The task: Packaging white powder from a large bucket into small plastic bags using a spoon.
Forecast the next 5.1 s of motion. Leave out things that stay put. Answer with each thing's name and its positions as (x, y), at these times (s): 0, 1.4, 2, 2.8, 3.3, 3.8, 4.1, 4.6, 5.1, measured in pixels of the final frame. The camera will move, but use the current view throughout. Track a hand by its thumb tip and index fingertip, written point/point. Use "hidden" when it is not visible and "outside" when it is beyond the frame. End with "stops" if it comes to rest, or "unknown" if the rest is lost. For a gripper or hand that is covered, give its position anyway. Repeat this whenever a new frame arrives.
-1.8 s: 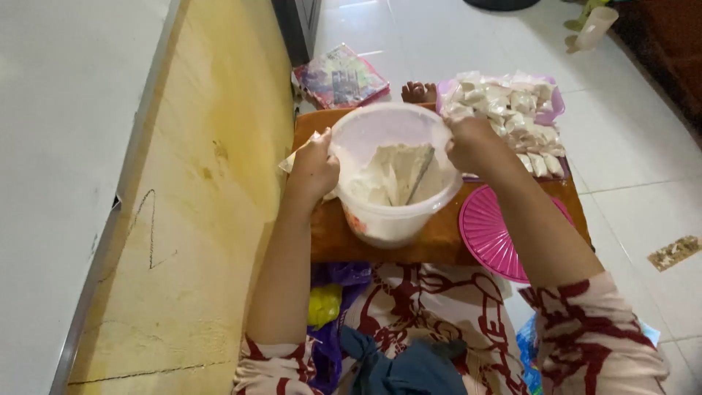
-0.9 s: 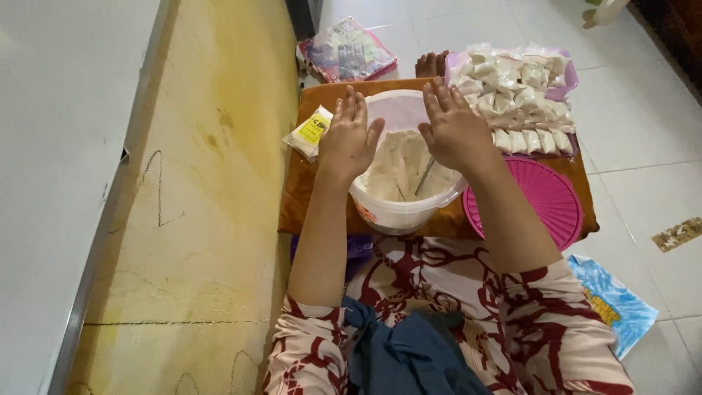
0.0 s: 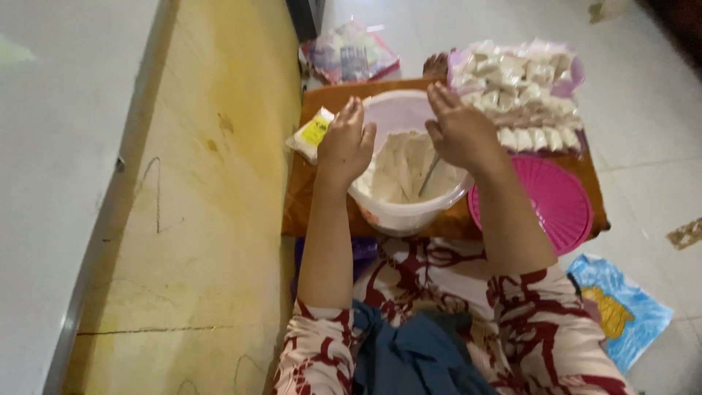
translucent plastic bucket of white powder: (405, 160) (405, 160) (405, 160) (405, 160) (405, 160) (405, 160) (421, 183) (419, 172) (418, 170)
small clear zip bag: hidden hidden hidden (325, 157) (326, 163) (335, 145) (385, 153) (370, 141) (368, 136)
left hand: (369, 126)/(358, 102) (318, 154)/(320, 153) (329, 164)/(322, 154) (322, 160)/(320, 160) (323, 152)/(320, 153) (330, 135)/(310, 114) (395, 139)/(388, 121) (373, 125)/(366, 117) (367, 125)/(351, 105)
right hand: (429, 120)/(432, 86) (435, 129)/(432, 91) (430, 130)/(435, 92) (422, 139)/(434, 94) (427, 146)/(437, 93) (466, 132)/(432, 97) (477, 147)/(429, 115) (470, 129)/(432, 89) (418, 204)/(422, 192)

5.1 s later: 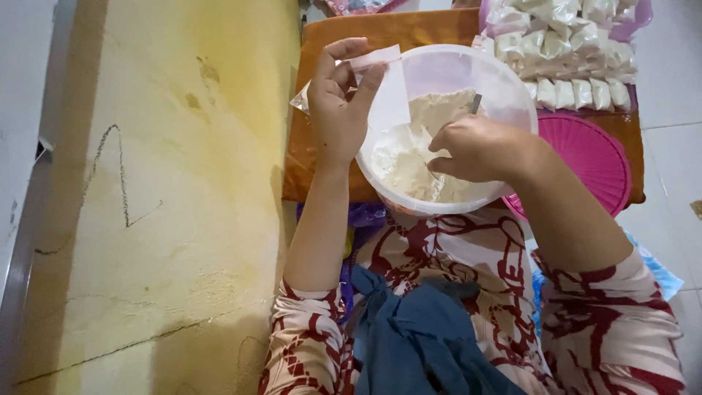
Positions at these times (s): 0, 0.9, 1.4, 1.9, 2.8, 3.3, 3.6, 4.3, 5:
small clear zip bag: (383, 88) (332, 134) stops
small clear zip bag: (426, 150) (449, 102) (465, 104) (455, 107) (443, 118) (450, 105) (460, 111) (462, 117) (432, 98)
left hand: (382, 72)/(362, 45) (331, 112)/(315, 93) (433, 106)/(430, 91) (432, 104)/(430, 98) (449, 138)/(432, 93) (452, 125)/(426, 84) (466, 133)/(436, 96) (474, 137)/(440, 92) (450, 105)/(416, 93)
right hand: (435, 167)/(438, 152) (467, 88)/(465, 78) (482, 86)/(503, 68) (453, 111)/(459, 89) (441, 129)/(437, 122) (447, 116)/(446, 116) (461, 108)/(453, 122) (456, 130)/(445, 114) (476, 119)/(476, 114)

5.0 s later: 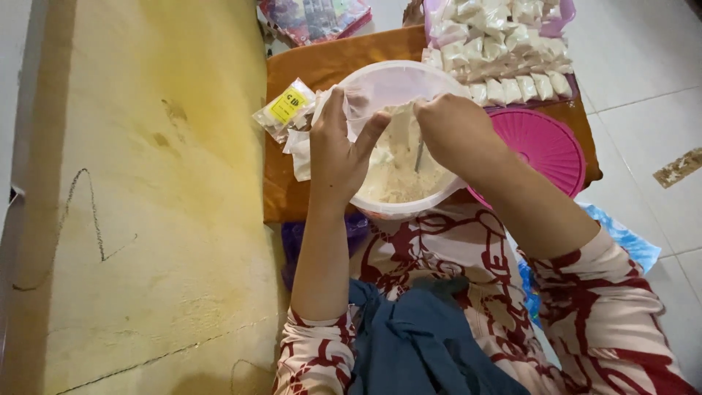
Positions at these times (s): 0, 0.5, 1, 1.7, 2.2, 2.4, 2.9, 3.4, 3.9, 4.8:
long metal spoon: (420, 153) (420, 153) (408, 149) (408, 154) (418, 166) (419, 166) (408, 152) (381, 140) (379, 121) (385, 118)
left hand: (390, 115)/(364, 107) (387, 117)/(364, 110) (383, 119)/(361, 116) (383, 120)/(358, 118) (383, 119)/(358, 121) (386, 120)/(358, 123) (384, 119)/(360, 115) (376, 119)/(361, 104) (377, 119)/(356, 105) (380, 122)/(358, 110)
right hand: (431, 124)/(432, 119) (415, 133)/(407, 84) (433, 124)/(420, 107) (420, 127)/(419, 117) (432, 127)/(436, 119) (434, 131)/(439, 127) (422, 133)/(415, 129) (414, 116)/(418, 109) (414, 96)/(415, 97) (421, 94)/(423, 86)

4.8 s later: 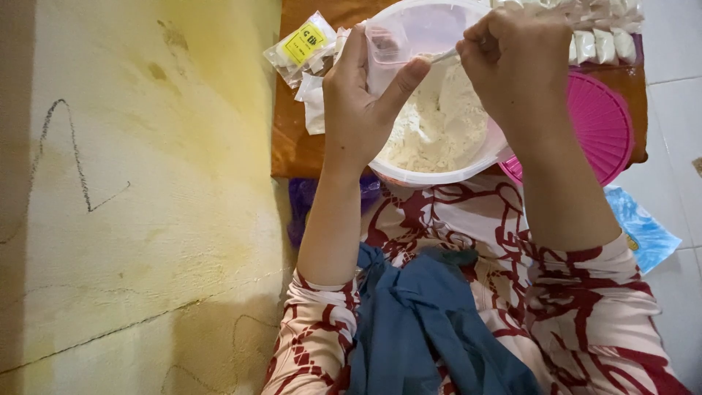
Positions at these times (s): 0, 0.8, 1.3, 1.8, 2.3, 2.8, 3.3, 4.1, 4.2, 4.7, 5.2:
long metal spoon: (448, 56) (457, 42) (494, 28) (560, 24) (510, 73) (569, 14) (463, 47) (456, 83) (456, 82) (459, 86) (464, 72)
small clear zip bag: (386, 58) (385, 56) (389, 59) (416, 79) (417, 84) (411, 68) (414, 55) (398, 55) (398, 55) (398, 57) (395, 60)
left hand: (427, 68)/(397, 52) (426, 67)/(396, 48) (426, 71)/(398, 58) (451, 92)/(407, 49) (459, 104)/(415, 78) (450, 82)/(394, 35) (455, 70)/(408, 59) (438, 60)/(409, 50) (439, 62)/(409, 51) (438, 66)/(408, 45) (432, 72)/(404, 57)
right hand: (466, 44)/(471, 34) (476, 31)/(484, 23) (548, 15)/(555, 7) (701, 12)/(668, 15) (579, 64)/(615, 41) (676, 28)/(701, 14) (479, 39)/(483, 23) (486, 50)/(485, 45) (488, 50)/(488, 47) (488, 56)/(488, 53) (489, 52)/(493, 48)

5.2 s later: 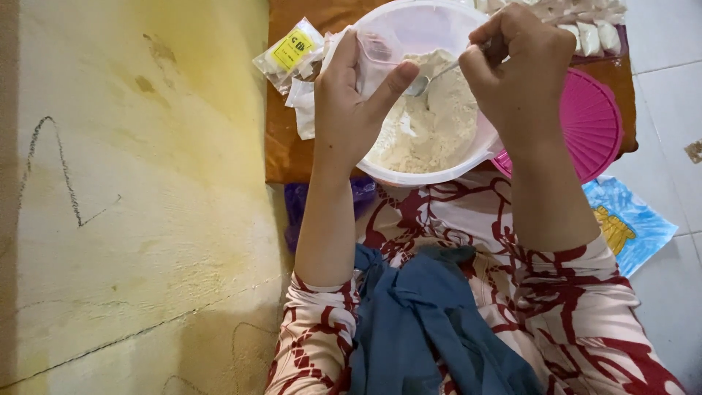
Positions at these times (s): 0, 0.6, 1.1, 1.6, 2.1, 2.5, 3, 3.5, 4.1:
long metal spoon: (450, 68) (450, 61) (453, 55) (454, 48) (533, 5) (535, 26) (483, 77) (501, 43) (453, 53)
small clear zip bag: (377, 59) (377, 62) (378, 62) (375, 61) (391, 67) (403, 74) (402, 71) (367, 50) (365, 48)
left hand: (414, 70)/(387, 56) (417, 72)/(385, 60) (417, 73)/(387, 59) (415, 70)/(386, 55) (426, 78)/(381, 41) (436, 92)/(389, 44) (435, 88)/(386, 43) (395, 60)/(385, 42) (393, 58)/(382, 36)
right hand: (473, 47)/(477, 42) (475, 41)/(474, 38) (478, 39)/(477, 33) (487, 33)/(486, 31) outside (676, 8)/(650, 47) (533, 80)/(542, 109) (564, 24)/(587, 9) (456, 59)/(479, 47)

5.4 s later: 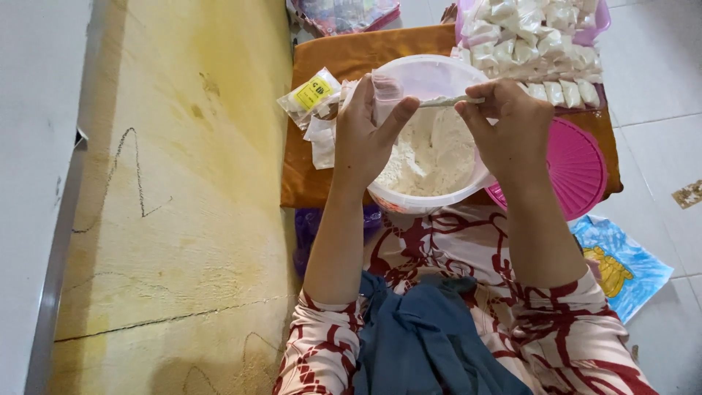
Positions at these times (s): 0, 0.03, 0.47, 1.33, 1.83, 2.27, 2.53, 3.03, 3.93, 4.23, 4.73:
long metal spoon: (450, 102) (450, 101) (453, 99) (474, 112) (467, 106) (469, 102) (479, 94) (523, 71) (494, 107) (515, 86) (447, 105)
small clear zip bag: (387, 97) (387, 96) (389, 97) (391, 98) (391, 98) (391, 98) (391, 100) (408, 114) (415, 116) (403, 109) (402, 110)
left hand: (414, 102)/(398, 91) (414, 102)/(397, 91) (418, 100)/(400, 92) (420, 109)/(399, 93) (421, 110)/(401, 95) (421, 110)/(401, 92) (420, 111)/(401, 94) (436, 125)/(395, 89) (444, 132)/(422, 106) (431, 120)/(397, 90) (434, 119)/(403, 97)
right hand: (460, 107)/(473, 94) (460, 107)/(473, 94) (463, 106)/(475, 93) (494, 110)/(504, 93) (482, 102)/(491, 88) (485, 100)/(493, 89) (508, 88)/(513, 79) (612, 68)/(597, 69) (554, 116)/(566, 124) (595, 85)/(603, 80) (459, 96)/(462, 87)

